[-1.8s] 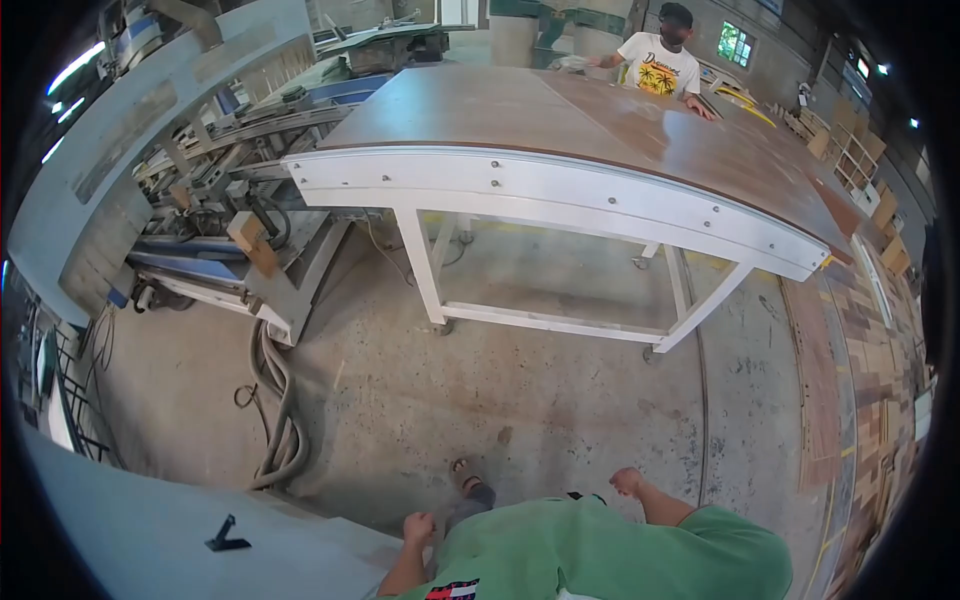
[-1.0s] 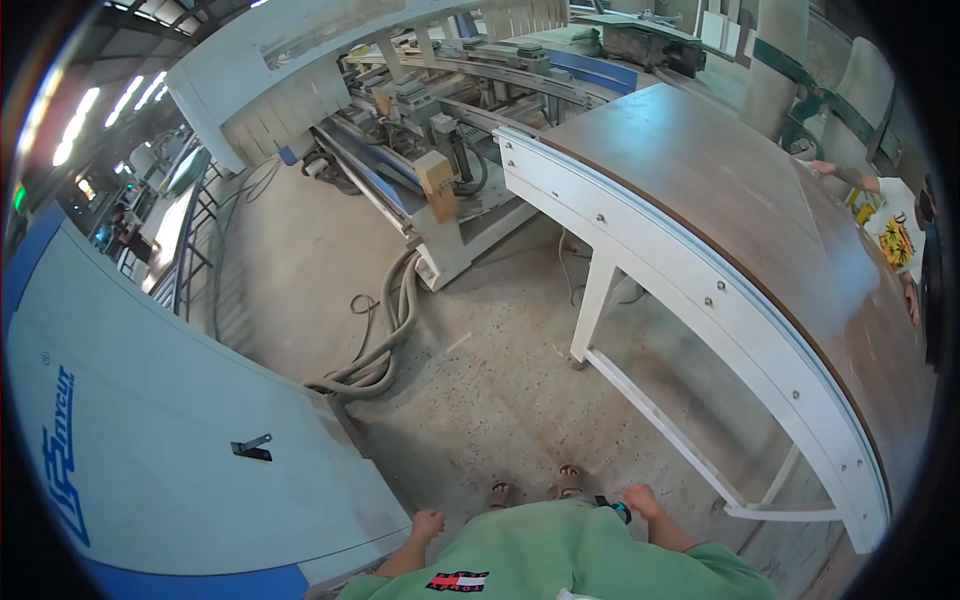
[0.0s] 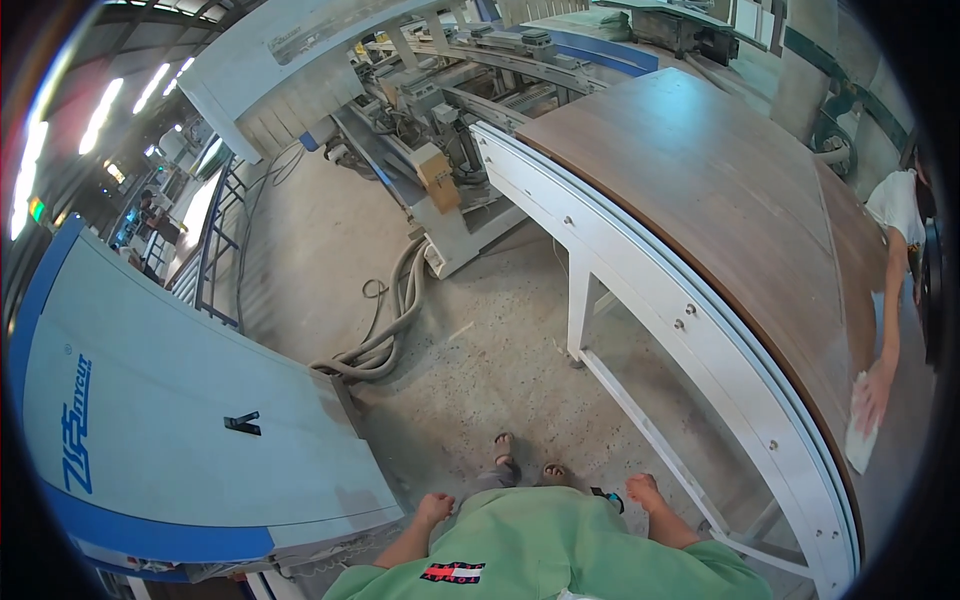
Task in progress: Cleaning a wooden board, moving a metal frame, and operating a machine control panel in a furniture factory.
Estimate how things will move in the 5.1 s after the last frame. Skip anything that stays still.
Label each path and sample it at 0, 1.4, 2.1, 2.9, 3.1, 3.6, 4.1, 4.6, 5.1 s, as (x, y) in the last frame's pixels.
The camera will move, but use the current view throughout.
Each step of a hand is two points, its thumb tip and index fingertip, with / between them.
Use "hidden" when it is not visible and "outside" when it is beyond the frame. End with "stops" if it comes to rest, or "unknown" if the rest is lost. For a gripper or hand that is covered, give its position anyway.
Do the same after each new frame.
left hand: (453, 497)/(453, 502) (447, 406)/(450, 412) (458, 391)/(461, 398) stops
right hand: (626, 482)/(626, 483) (590, 368)/(590, 371) (609, 363)/(609, 371) stops

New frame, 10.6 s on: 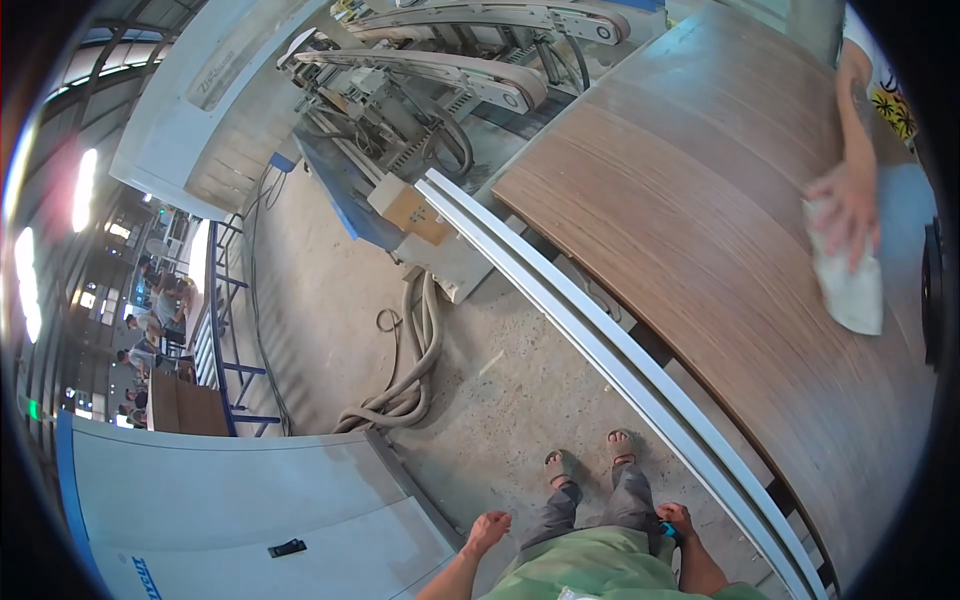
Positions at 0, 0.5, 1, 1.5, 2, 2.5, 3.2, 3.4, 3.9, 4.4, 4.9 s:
left hand: (508, 516)/(508, 518) (510, 513)/(509, 514) (509, 507)/(509, 509) (500, 506)/(501, 507) (502, 515)/(504, 515) (505, 515)/(506, 515) (505, 509)/(507, 509) (506, 506)/(508, 506) (512, 496)/(515, 496) (507, 495)/(511, 496) (501, 491)/(505, 492)
right hand: (658, 511)/(658, 509) (663, 512)/(658, 508) (661, 502)/(661, 499) (663, 485)/(662, 483) (665, 481)/(663, 480) (670, 481)/(667, 481) (673, 477)/(669, 478) (673, 473)/(670, 474) (682, 468)/(680, 463) (678, 458)/(678, 455) (674, 458)/(673, 455)

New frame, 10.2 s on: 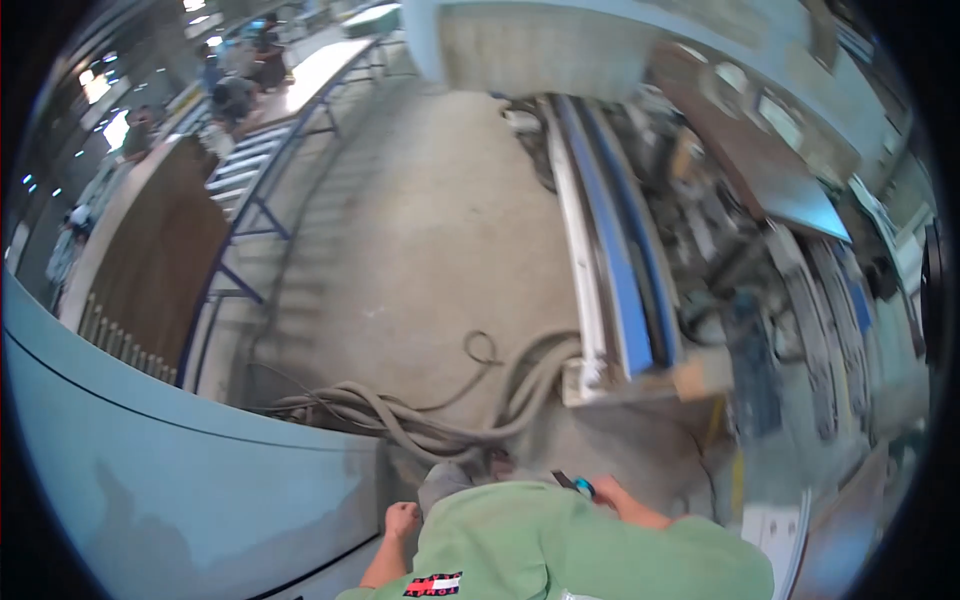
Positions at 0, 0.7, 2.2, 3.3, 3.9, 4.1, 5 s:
left hand: (411, 507)/(415, 512) (338, 303)/(338, 312) (357, 83)/(357, 87) (392, 44)/(391, 46) (392, 41)/(391, 43) (390, 20)/(390, 22) (410, 10)/(409, 12)
right hand: (586, 488)/(585, 492) (489, 328)/(493, 331) (416, 97)/(415, 99) (440, 43)/(440, 44) (436, 36)/(435, 37) (432, 33)/(432, 35) (432, 18)/(432, 19)

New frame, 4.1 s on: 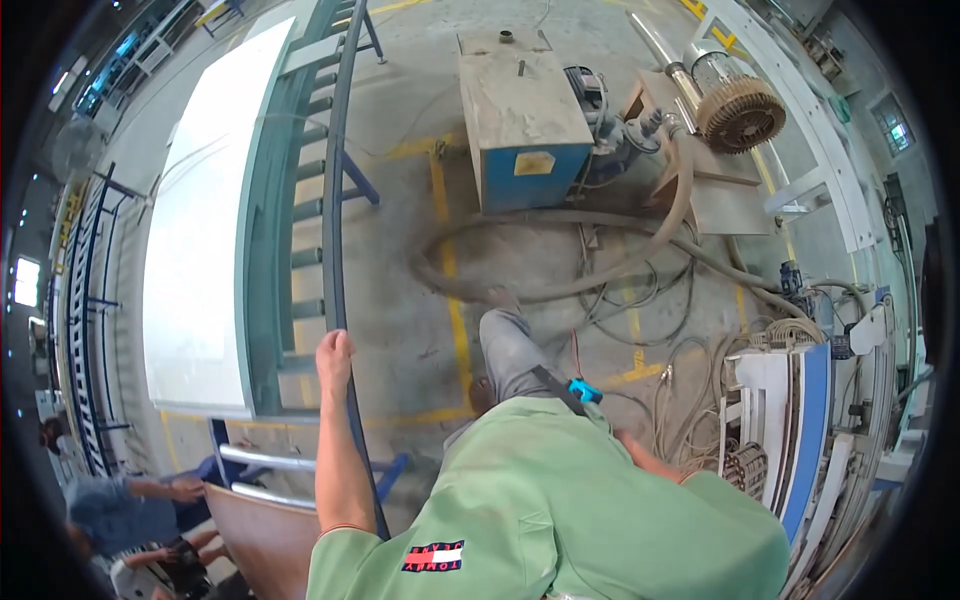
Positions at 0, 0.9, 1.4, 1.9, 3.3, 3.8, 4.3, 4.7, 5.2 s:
white metal roller conveyor frame: (818, 127) (818, 127) (818, 127) (818, 127) (818, 127) outside outside outside outside
left hand: (342, 348)/(347, 352) (367, 75)/(367, 81) (382, 1)/(381, 6) (399, 9)/(399, 10) outside outside outside/(739, 2) stops
right hand: (609, 431)/(607, 433) (486, 108)/(487, 112) (457, 35)/(460, 40) outside/(498, 2) outside outside stops

